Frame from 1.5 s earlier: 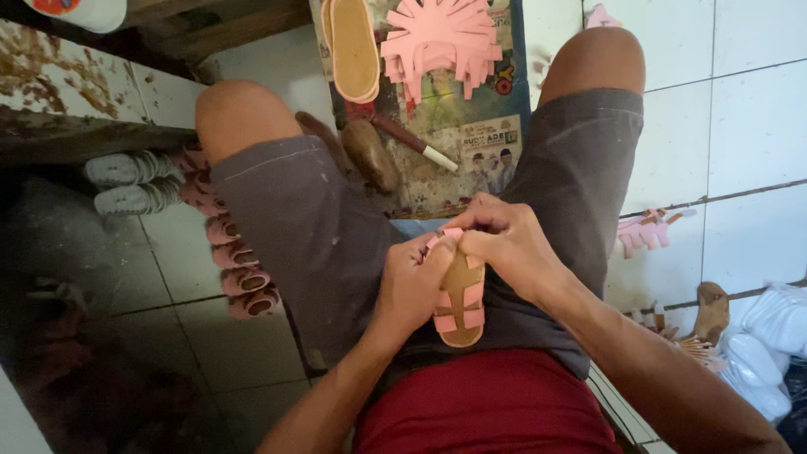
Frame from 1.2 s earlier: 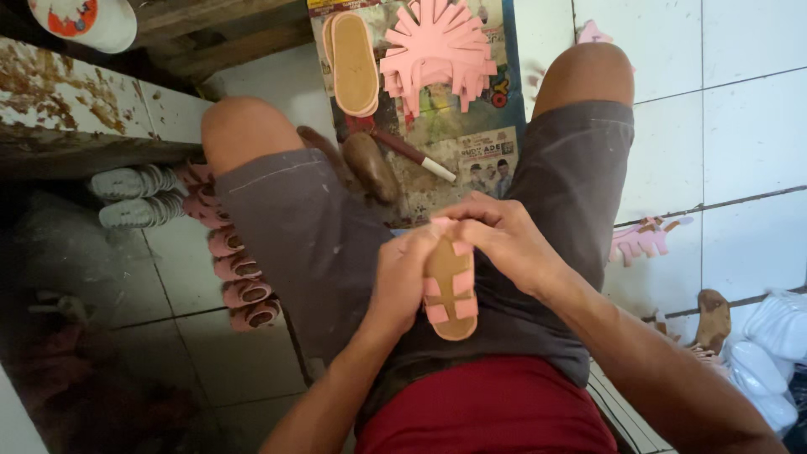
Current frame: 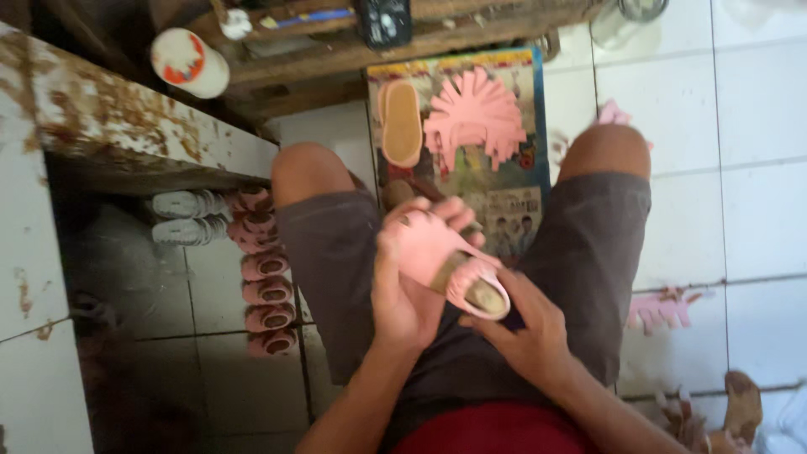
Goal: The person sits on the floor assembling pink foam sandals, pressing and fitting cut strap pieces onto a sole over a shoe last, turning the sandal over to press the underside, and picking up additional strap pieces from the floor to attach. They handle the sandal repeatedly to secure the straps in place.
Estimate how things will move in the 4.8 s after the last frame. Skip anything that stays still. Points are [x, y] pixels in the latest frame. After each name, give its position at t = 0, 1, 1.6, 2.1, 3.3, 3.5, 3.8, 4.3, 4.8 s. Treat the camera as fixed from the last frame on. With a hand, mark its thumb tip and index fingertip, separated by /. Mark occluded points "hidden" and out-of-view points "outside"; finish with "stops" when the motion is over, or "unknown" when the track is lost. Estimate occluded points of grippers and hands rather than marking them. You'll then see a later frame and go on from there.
pink strapped sandal on a last: [444, 262] [348, 266] [310, 234] [355, 294] [316, 239] [325, 223] [329, 223] stops
maroon pipe tool with white end: [431, 192] [431, 192] [395, 197] [368, 196] [404, 209] [371, 235] [368, 235] [389, 218] [385, 231]
left hand: [381, 235]/[425, 201] [295, 256]/[349, 222] [289, 209]/[297, 181] [314, 257]/[367, 248] [290, 209]/[311, 195] [304, 192]/[310, 173] [311, 189]/[314, 173] [314, 189]/[317, 169] [320, 188]/[320, 170]
right hand: [468, 317]/[495, 269] [446, 208]/[442, 197] [397, 212]/[390, 200] [366, 215]/[349, 217] [411, 225]/[395, 199] [377, 253]/[361, 218] [382, 242]/[359, 219] [405, 230]/[381, 206] [402, 243]/[383, 214]

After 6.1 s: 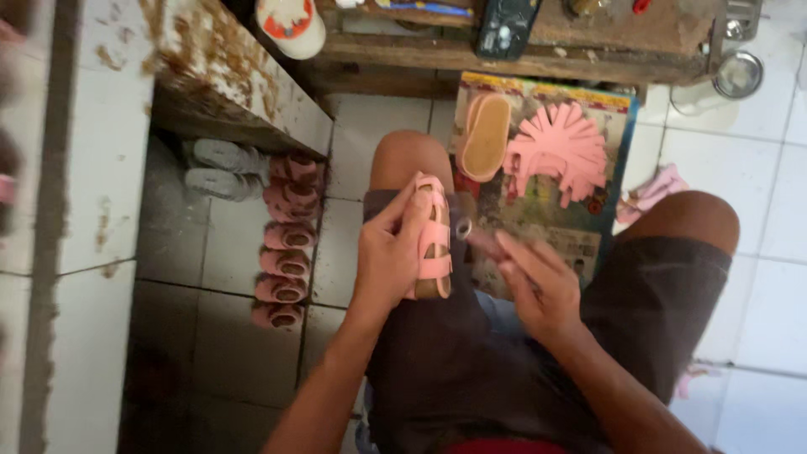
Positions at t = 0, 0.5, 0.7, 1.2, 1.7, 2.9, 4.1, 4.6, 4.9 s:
pink strapped sandal on a last: [431, 238] [435, 239] [431, 239] [427, 241] [424, 240] [433, 254] [433, 225] [447, 219] [444, 219]
maroon pipe tool with white end: [492, 245] [475, 233] [456, 244] [456, 248] [475, 243] [496, 238] [498, 223] [485, 231] [491, 225]
left hand: [424, 199]/[423, 175] [430, 203]/[429, 181] [425, 197]/[427, 174] [407, 194]/[428, 187] [407, 198]/[430, 189] [461, 271]/[464, 216] [458, 267]/[456, 187] [466, 255]/[472, 188] [463, 256]/[465, 188]
right hand: [501, 261]/[498, 231] [493, 256]/[491, 225] [470, 261]/[469, 230] [465, 260]/[464, 230] [495, 254]/[489, 237] [501, 252]/[501, 226] [510, 237]/[509, 211] [498, 242]/[501, 216] [501, 236]/[499, 209]

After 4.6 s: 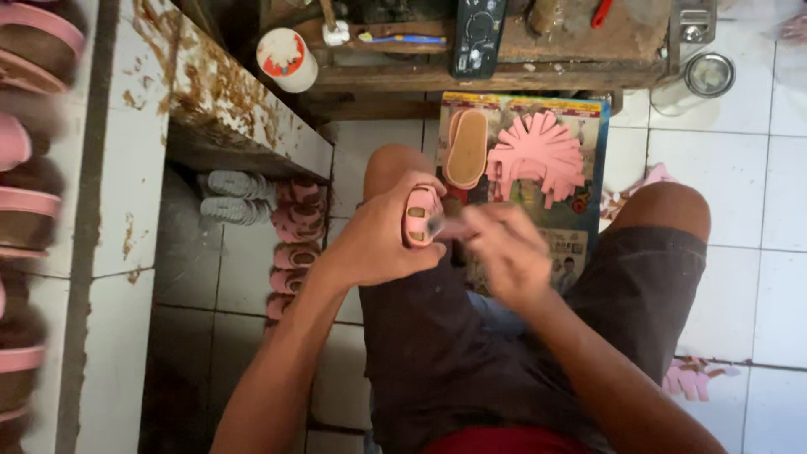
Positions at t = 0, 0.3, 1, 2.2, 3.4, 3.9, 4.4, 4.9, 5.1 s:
pink strapped sandal on a last: [421, 218] [418, 219] [406, 223] [426, 247] [473, 259] [435, 252] stops
maroon pipe tool with white end: [459, 228] [463, 222] [469, 222] [444, 240] [480, 191] [494, 247] [504, 277] [483, 285] [502, 275]
left hand: [441, 249]/[440, 190] [438, 250]/[435, 190] [434, 246]/[424, 184] [437, 261]/[439, 212] [522, 287]/[532, 241] [426, 214]/[441, 210] [429, 209]/[439, 208] stops
right hand: [472, 238]/[470, 213] [474, 232]/[468, 207] [472, 232]/[466, 206] [470, 251]/[464, 225] [454, 248]/[448, 229] [500, 261]/[506, 228] [509, 285]/[507, 263] [497, 286]/[495, 265] [505, 278]/[502, 257]

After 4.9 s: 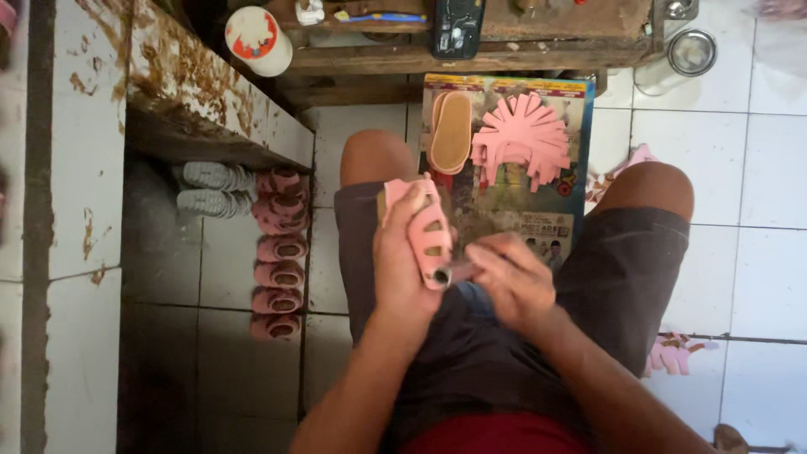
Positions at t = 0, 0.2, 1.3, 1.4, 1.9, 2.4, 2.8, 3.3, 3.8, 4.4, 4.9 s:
pink strapped sandal on a last: [422, 231] [417, 233] [390, 211] [389, 214] [389, 215] [395, 218] [399, 218] [397, 224] [398, 227] stops
maroon pipe tool with white end: [467, 270] [485, 259] [435, 256] [422, 251] [447, 243] [454, 226] [437, 232] [434, 224] [460, 200] [430, 209] [459, 211]
left hand: [410, 193]/[423, 188] [406, 189]/[419, 191] [383, 182]/[363, 161] [385, 182]/[363, 160] [385, 185]/[365, 161] [388, 187]/[372, 162] [397, 187]/[382, 159] [397, 193]/[386, 168] [389, 193]/[384, 172] stops
right hand: [481, 270]/[478, 249] [489, 262]/[485, 240] [452, 255]/[446, 233] [446, 258]/[437, 235] [458, 249]/[447, 226] [469, 242]/[459, 214] [454, 233]/[446, 210] [450, 237]/[441, 211] [470, 213]/[461, 187] [447, 221]/[441, 196] [474, 225]/[466, 199]

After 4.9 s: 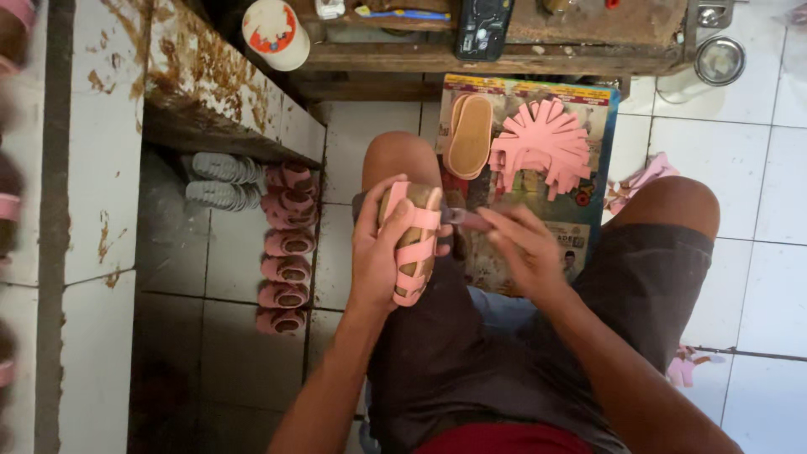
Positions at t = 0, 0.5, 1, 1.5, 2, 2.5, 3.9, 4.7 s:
pink strapped sandal on a last: [412, 241] [468, 234] [375, 226] [281, 238] [288, 237] stops
maroon pipe tool with white end: [477, 221] [567, 245] [508, 261] [603, 245] [521, 232] [515, 219] [523, 241] [523, 241]
tan and pink insole: [470, 135] [470, 135] [470, 135] [470, 135] [470, 135] [479, 137] [569, 175] outside
tan and pink insole: hidden hidden hidden hidden hidden hidden outside [386, 58]
left hand: [406, 204]/[405, 179] [392, 226]/[422, 197] [353, 258]/[331, 217] [270, 216]/[242, 228] [273, 190]/[257, 194] [490, 124]/[492, 71] outside [379, 77]/[380, 76]
right hand: [491, 235]/[484, 208] [499, 281]/[508, 270] [484, 266]/[495, 226] [573, 255]/[574, 247] [519, 242]/[520, 224] [515, 234]/[526, 204] [600, 191]/[584, 175] outside

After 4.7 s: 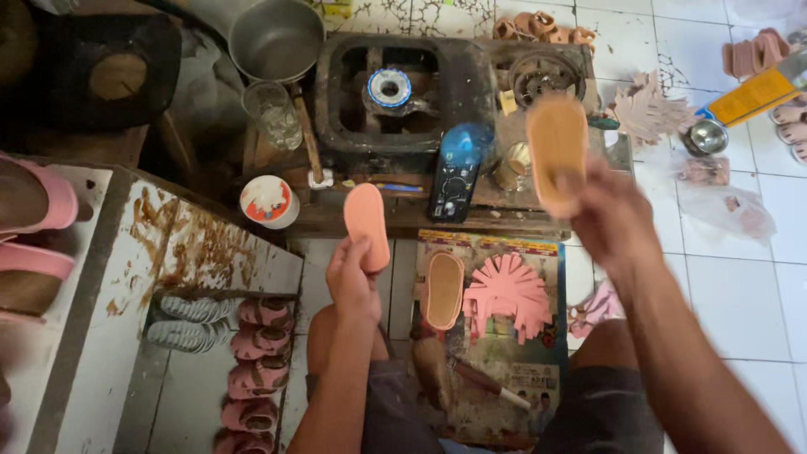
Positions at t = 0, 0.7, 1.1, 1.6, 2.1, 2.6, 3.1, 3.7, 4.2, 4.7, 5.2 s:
brown wooden shoe last: [431, 372] [431, 372] [431, 372] [431, 372] [440, 366] [499, 359] [537, 416] [542, 437] [471, 385] [539, 371] [523, 311]
tan and pink insole: [557, 154] [439, 96] [438, 98] [442, 107] stops
tan and pink insole: [367, 227] [379, 216] [383, 215] [372, 211] [405, 279] [463, 352] [517, 407] [518, 427] hidden hidden hidden
pink fan-shaped strap piece: [507, 293] [507, 293] [507, 293] [507, 293] [507, 293] [507, 293] [507, 293] [507, 293] [507, 293] [504, 285] [623, 247]
left hand: [361, 243]/[361, 240] [369, 227]/[373, 223] [372, 225]/[378, 219] [369, 221]/[364, 215] [392, 288]/[383, 268] [522, 408]/[463, 338] outside/[511, 360] outside/[513, 369] [489, 417]/[446, 337] [560, 418]/[540, 334] [545, 331]/[516, 275]
right hand: [567, 179]/[563, 165] [428, 106]/[448, 113] [419, 112]/[443, 121] [460, 204]/[463, 182] [432, 376]/[445, 354] [509, 408]/[532, 369] outside/[569, 425] outside/[580, 441] [517, 370]/[517, 344] [504, 289]/[503, 280] [626, 273]/[674, 248]

